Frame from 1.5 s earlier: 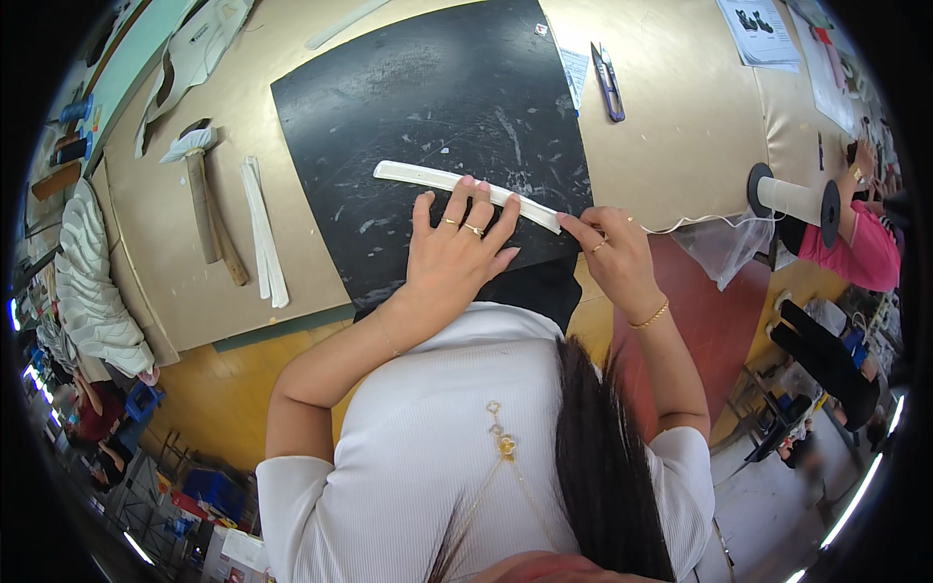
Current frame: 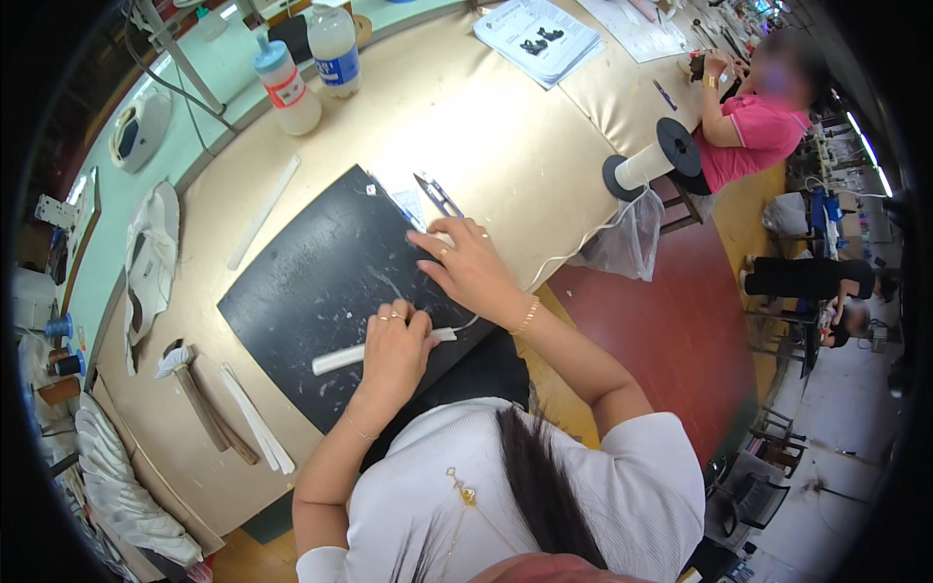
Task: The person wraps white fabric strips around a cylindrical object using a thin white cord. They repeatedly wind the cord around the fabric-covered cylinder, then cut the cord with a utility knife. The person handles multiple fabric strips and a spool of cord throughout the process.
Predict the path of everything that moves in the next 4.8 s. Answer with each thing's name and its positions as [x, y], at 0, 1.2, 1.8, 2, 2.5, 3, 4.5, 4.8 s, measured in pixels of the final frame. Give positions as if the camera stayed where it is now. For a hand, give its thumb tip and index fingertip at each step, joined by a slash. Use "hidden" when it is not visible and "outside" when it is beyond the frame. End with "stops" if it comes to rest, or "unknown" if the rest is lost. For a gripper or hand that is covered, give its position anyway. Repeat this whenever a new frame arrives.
white fabric strip: [382, 348] [381, 351] [370, 339] [369, 339] [366, 342] [366, 345] [302, 413] [244, 420]
purple thread snips: [440, 198] [436, 198] [456, 246] [464, 314] [447, 310] [435, 304] [472, 185] [433, 161]
thin white cord: [536, 277] [536, 277] [441, 276] [468, 260] [472, 262] [468, 263] [484, 249] [484, 249]
left hand: [434, 342]/[426, 326] [436, 337]/[431, 335] [415, 306]/[411, 305] [412, 304]/[408, 302] [418, 308]/[414, 309] [407, 310]/[405, 311] [313, 380]/[319, 379] [222, 382]/[217, 377]
right hand: [423, 271]/[414, 238] [433, 210]/[433, 185] [461, 239]/[452, 235] [459, 317]/[458, 308] [442, 313]/[441, 312] [436, 309]/[433, 301] [469, 185]/[472, 170] [436, 161]/[441, 147]

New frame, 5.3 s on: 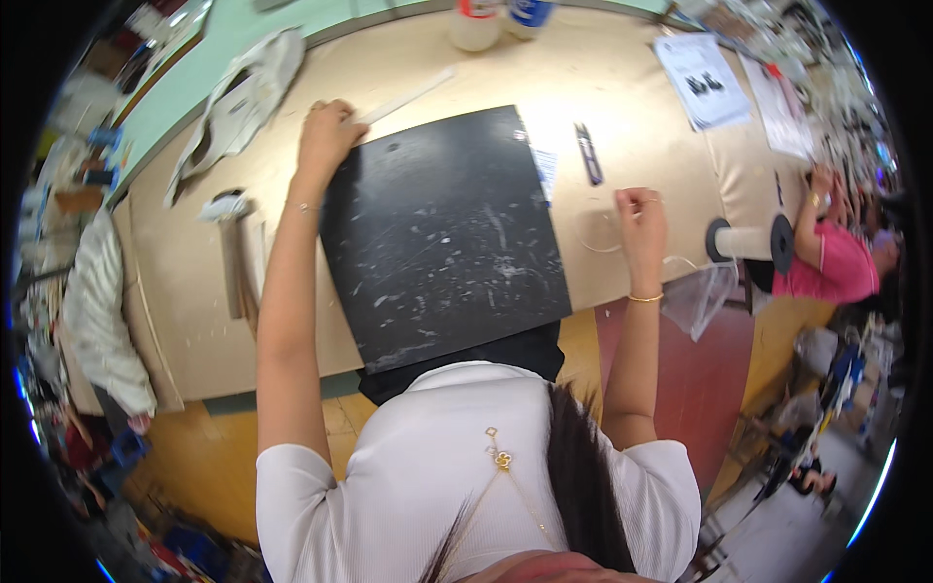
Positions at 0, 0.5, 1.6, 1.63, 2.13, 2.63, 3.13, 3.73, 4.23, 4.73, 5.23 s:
white fabric strip: [404, 96] [340, 108] [423, 252] [421, 253] [440, 248] stops
thin white cord: [612, 248] [637, 238] [622, 252] [617, 248] [529, 325] [555, 272] [556, 266] [582, 264] [576, 264] stops
left hand: [362, 125]/[346, 116] [318, 116]/[321, 105] [420, 286]/[412, 249] [424, 290]/[414, 251] [446, 305]/[422, 259] [417, 302]/[384, 267] [417, 302]/[383, 266] [417, 299]/[383, 259] [420, 297]/[383, 257] [439, 301]/[405, 250] [436, 300]/[408, 249]
right hand: [613, 193]/[622, 197] [569, 216]/[578, 221] [514, 243]/[513, 235] [506, 247]/[505, 239] [336, 378]/[328, 366] [394, 250]/[403, 255] [396, 249]/[406, 255] [444, 238]/[458, 243] stops

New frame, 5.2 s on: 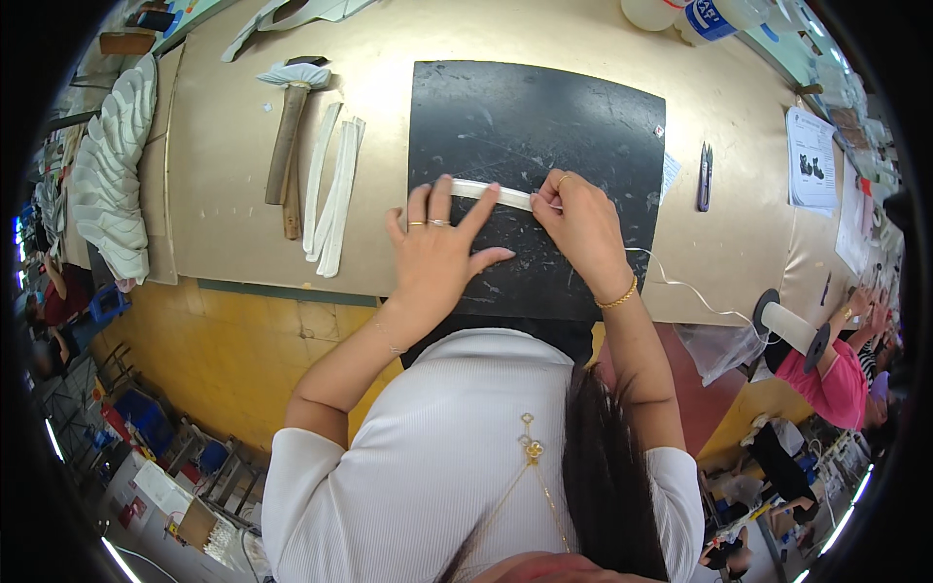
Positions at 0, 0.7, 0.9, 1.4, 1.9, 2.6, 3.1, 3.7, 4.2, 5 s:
thin white cord: [663, 274] [665, 277] [690, 287] [687, 298] [685, 297] [689, 298] [693, 303] [688, 300] stops
left hand: [503, 254]/[495, 190] [525, 246]/[529, 201] [524, 245]/[528, 199] [533, 255]/[544, 206] [542, 252]/[550, 206] [569, 263]/[591, 226] [570, 263]/[596, 229] [573, 260]/[593, 230] [574, 244]/[580, 226] [574, 269]/[596, 226]
right hand: [535, 200]/[549, 202] [553, 200]/[562, 204] [591, 218]/[600, 223] [601, 221]/[610, 228] [599, 221]/[609, 226] [603, 223]/[611, 226] [620, 235]/[625, 233] [620, 247]/[621, 237] stops

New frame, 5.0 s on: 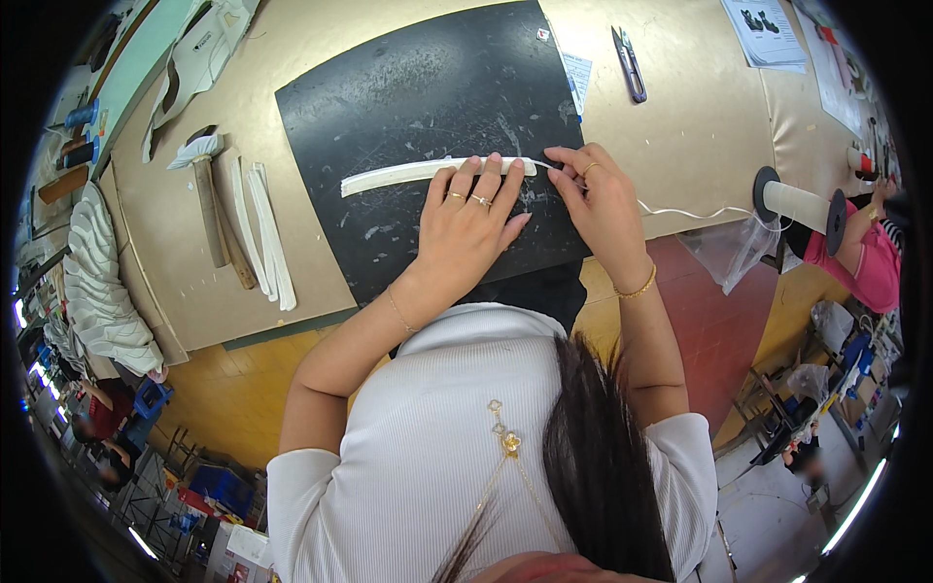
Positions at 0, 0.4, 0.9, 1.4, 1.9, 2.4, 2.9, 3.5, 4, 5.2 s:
white fabric strip: [437, 169] [438, 169] [438, 168] [438, 170] [433, 176] [524, 126] [536, 187] [502, 181] [528, 195] [494, 188]
thin white cord: [653, 211] [646, 212] [643, 202] [641, 208] [648, 205] [694, 173] [661, 155] [611, 150] [612, 170] [565, 118]
left hand: [520, 217]/[520, 164] [517, 213]/[523, 162] [513, 211]/[527, 162] [506, 183]/[517, 144] [518, 174]/[526, 156] [530, 139]/[529, 122] [464, 143]/[466, 146] [455, 157]/[435, 121] [454, 164]/[439, 124] [422, 213]/[420, 178]
right hand: [553, 173]/[550, 159] [544, 192]/[540, 174] [548, 198]/[534, 171] [547, 207]/[533, 173] [543, 199]/[552, 180] [570, 154]/[566, 131] [513, 131]/[506, 107] [474, 147]/[465, 132] [645, 182]/[645, 174] [443, 126]/[448, 123]

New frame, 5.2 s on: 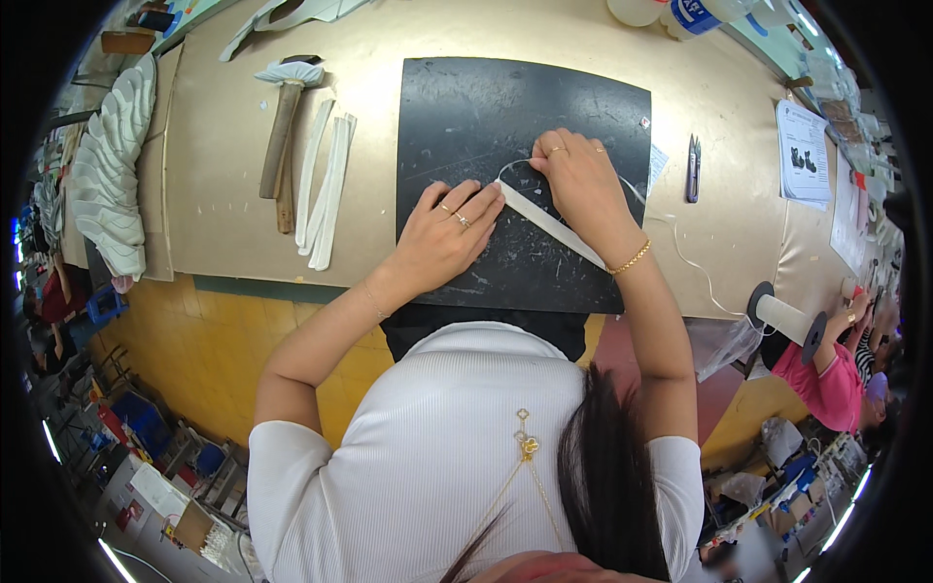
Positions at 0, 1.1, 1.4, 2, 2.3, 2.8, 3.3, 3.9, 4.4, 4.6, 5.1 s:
thin white cord: [637, 195] [631, 223] [634, 247] [632, 217] [635, 214] [629, 218] [631, 230] [634, 223] stops
left hand: [486, 228]/[500, 196] [475, 189]/[480, 176] [483, 183]/[484, 167] [484, 185]/[483, 166] [484, 185]/[480, 162] [486, 184]/[482, 159] [472, 211]/[482, 198] [477, 235]/[489, 216] [480, 232]/[494, 209] [485, 227]/[495, 204] [484, 229]/[498, 198]
right hand: [537, 161]/[541, 160] [528, 189]/[529, 166] [511, 177]/[512, 152] [534, 165]/[522, 147] [533, 182]/[529, 170] [513, 209]/[518, 203] [520, 203]/[525, 197] [517, 204]/[523, 202] [532, 214]/[526, 202] [543, 227]/[526, 202] [543, 235]/[524, 212]

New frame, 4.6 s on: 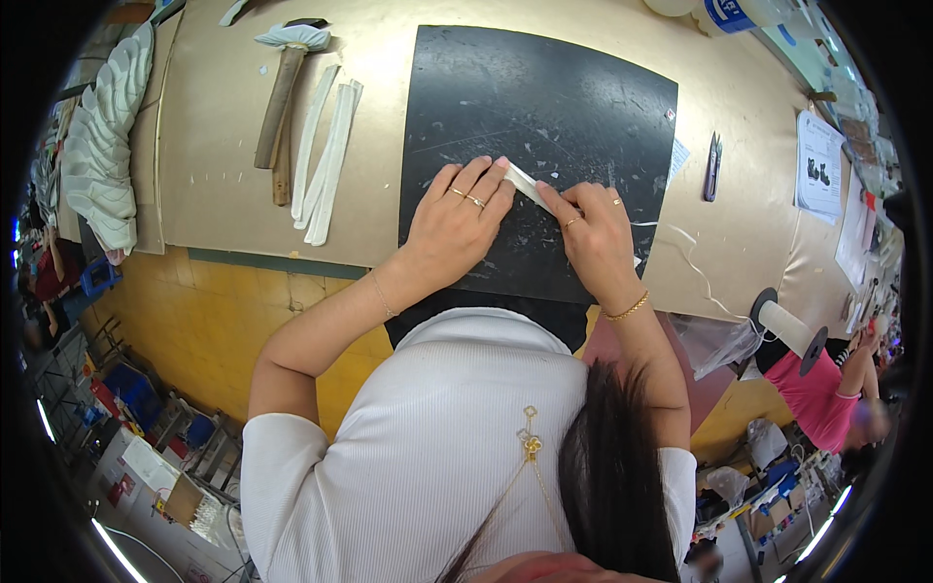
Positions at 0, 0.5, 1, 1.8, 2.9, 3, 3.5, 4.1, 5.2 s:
white fabric strip: [570, 214] [570, 215] [566, 215] [562, 212] [567, 224] [566, 222] [563, 218] [550, 214] [559, 218]
thin white cord: [655, 223] [656, 219] [661, 220] [660, 219] [684, 273] [686, 271] [685, 266] [686, 267] [703, 280]
left hand: [495, 208]/[506, 185] [493, 209]/[510, 179] [487, 210]/[513, 170] [497, 211]/[528, 186] [507, 234]/[536, 195] [509, 233]/[537, 193] [520, 237]/[551, 206] [536, 256]/[556, 216] [537, 256]/[560, 216]
right hand: [556, 212]/[540, 185] [555, 220]/[537, 195] [558, 216]/[544, 191] [559, 218]/[545, 190] [597, 249]/[582, 224] [602, 253]/[585, 226] [597, 251]/[581, 223] [580, 250]/[578, 231] [631, 290]/[624, 264]

